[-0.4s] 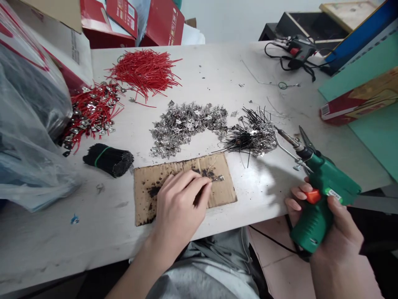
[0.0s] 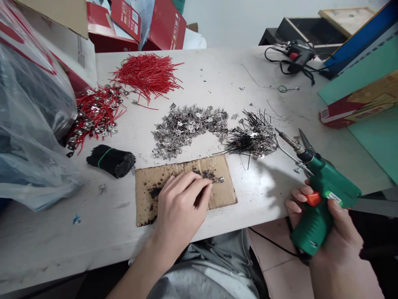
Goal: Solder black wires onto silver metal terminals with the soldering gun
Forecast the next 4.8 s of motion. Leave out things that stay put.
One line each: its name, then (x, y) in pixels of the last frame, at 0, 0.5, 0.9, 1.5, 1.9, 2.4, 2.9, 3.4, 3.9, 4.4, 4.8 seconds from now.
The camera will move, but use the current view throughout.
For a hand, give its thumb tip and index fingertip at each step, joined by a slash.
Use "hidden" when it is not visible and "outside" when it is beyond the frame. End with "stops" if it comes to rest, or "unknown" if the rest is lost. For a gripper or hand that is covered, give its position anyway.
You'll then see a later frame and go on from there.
black wire with silver terminal: (218, 180) (218, 180) (218, 181) (230, 176) (248, 139) hidden hidden hidden hidden hidden hidden
short black wire: hidden hidden hidden hidden hidden hidden (128, 174) (211, 181) (212, 182) hidden hidden
left hand: (208, 184)/(212, 187) (207, 185)/(211, 187) (207, 185)/(211, 187) (219, 180)/(223, 184) (236, 145)/(243, 138) (116, 173)/(113, 165) (129, 176)/(136, 177) (209, 185)/(212, 188) (211, 186)/(212, 190) (192, 142)/(193, 137) (183, 142)/(183, 142)

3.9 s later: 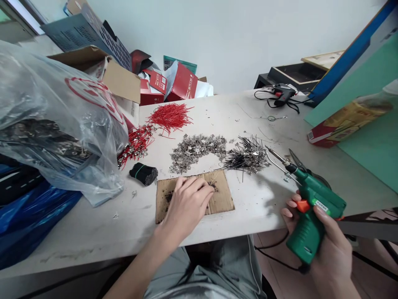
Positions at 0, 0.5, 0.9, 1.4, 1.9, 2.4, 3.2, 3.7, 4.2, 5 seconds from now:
silver metal terminal: hidden hidden hidden hidden (199, 160) (223, 183) (220, 189) stops
left hand: (212, 192)/(213, 196) (199, 160)/(200, 157) (192, 160)/(193, 160) (197, 160)/(198, 162) (198, 163)/(200, 164) (220, 189)/(227, 184) (219, 191)/(226, 184) (209, 189)/(206, 196) (207, 191)/(207, 196) (211, 194)/(218, 195)

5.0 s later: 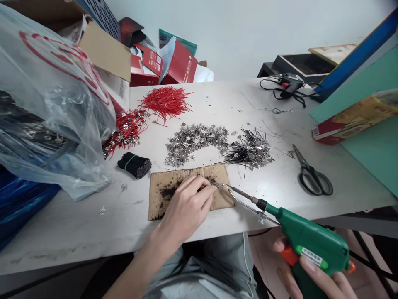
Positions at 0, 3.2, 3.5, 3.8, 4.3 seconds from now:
green soldering gun: hidden hidden (303, 257) (303, 256) (302, 248)

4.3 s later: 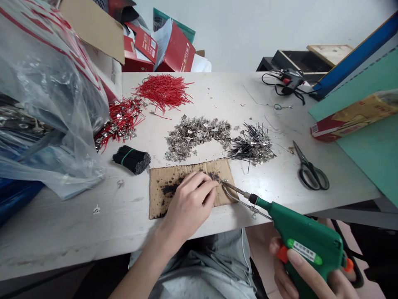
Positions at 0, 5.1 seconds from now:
green soldering gun: (305, 241) (332, 234)
right hand: (304, 250)/(286, 251) (316, 234)/(301, 221)

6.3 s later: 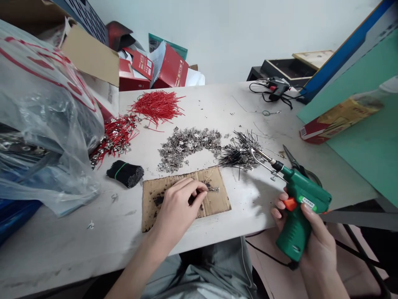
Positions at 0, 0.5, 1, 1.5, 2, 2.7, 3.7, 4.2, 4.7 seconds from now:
green soldering gun: (303, 198) (304, 197) (310, 197) (306, 198) (307, 197) (311, 200) (309, 198) stops
short black wire: (209, 190) (213, 182) (242, 144) hidden hidden hidden hidden hidden hidden
silver metal terminal: (217, 189) (221, 180) hidden hidden hidden hidden hidden hidden hidden
silver metal terminal: hidden hidden hidden hidden (203, 146) (215, 188) stops
left hand: (202, 191)/(207, 195) (208, 181)/(212, 183) (235, 147)/(239, 145) (199, 149)/(202, 148) (200, 149)/(203, 151) (215, 187)/(216, 189) (211, 150)/(221, 135) (213, 151)/(220, 149) (218, 154)/(224, 150)
right hand: (302, 202)/(288, 190) (306, 202)/(293, 190) (313, 199)/(293, 189) (305, 199)/(289, 188) stops

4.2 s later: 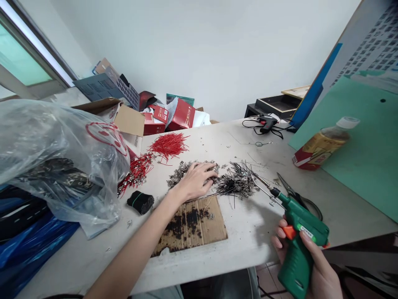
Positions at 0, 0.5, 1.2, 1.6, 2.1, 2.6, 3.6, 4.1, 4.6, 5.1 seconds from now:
left hand: (212, 181)/(218, 179) (217, 183)/(222, 180) (217, 180)/(218, 181) (219, 180)/(218, 181) (219, 182)/(218, 186) (231, 180)/(229, 184) (218, 179)/(223, 182) (215, 180)/(217, 183) (220, 178)/(218, 177) (217, 177)/(214, 178)

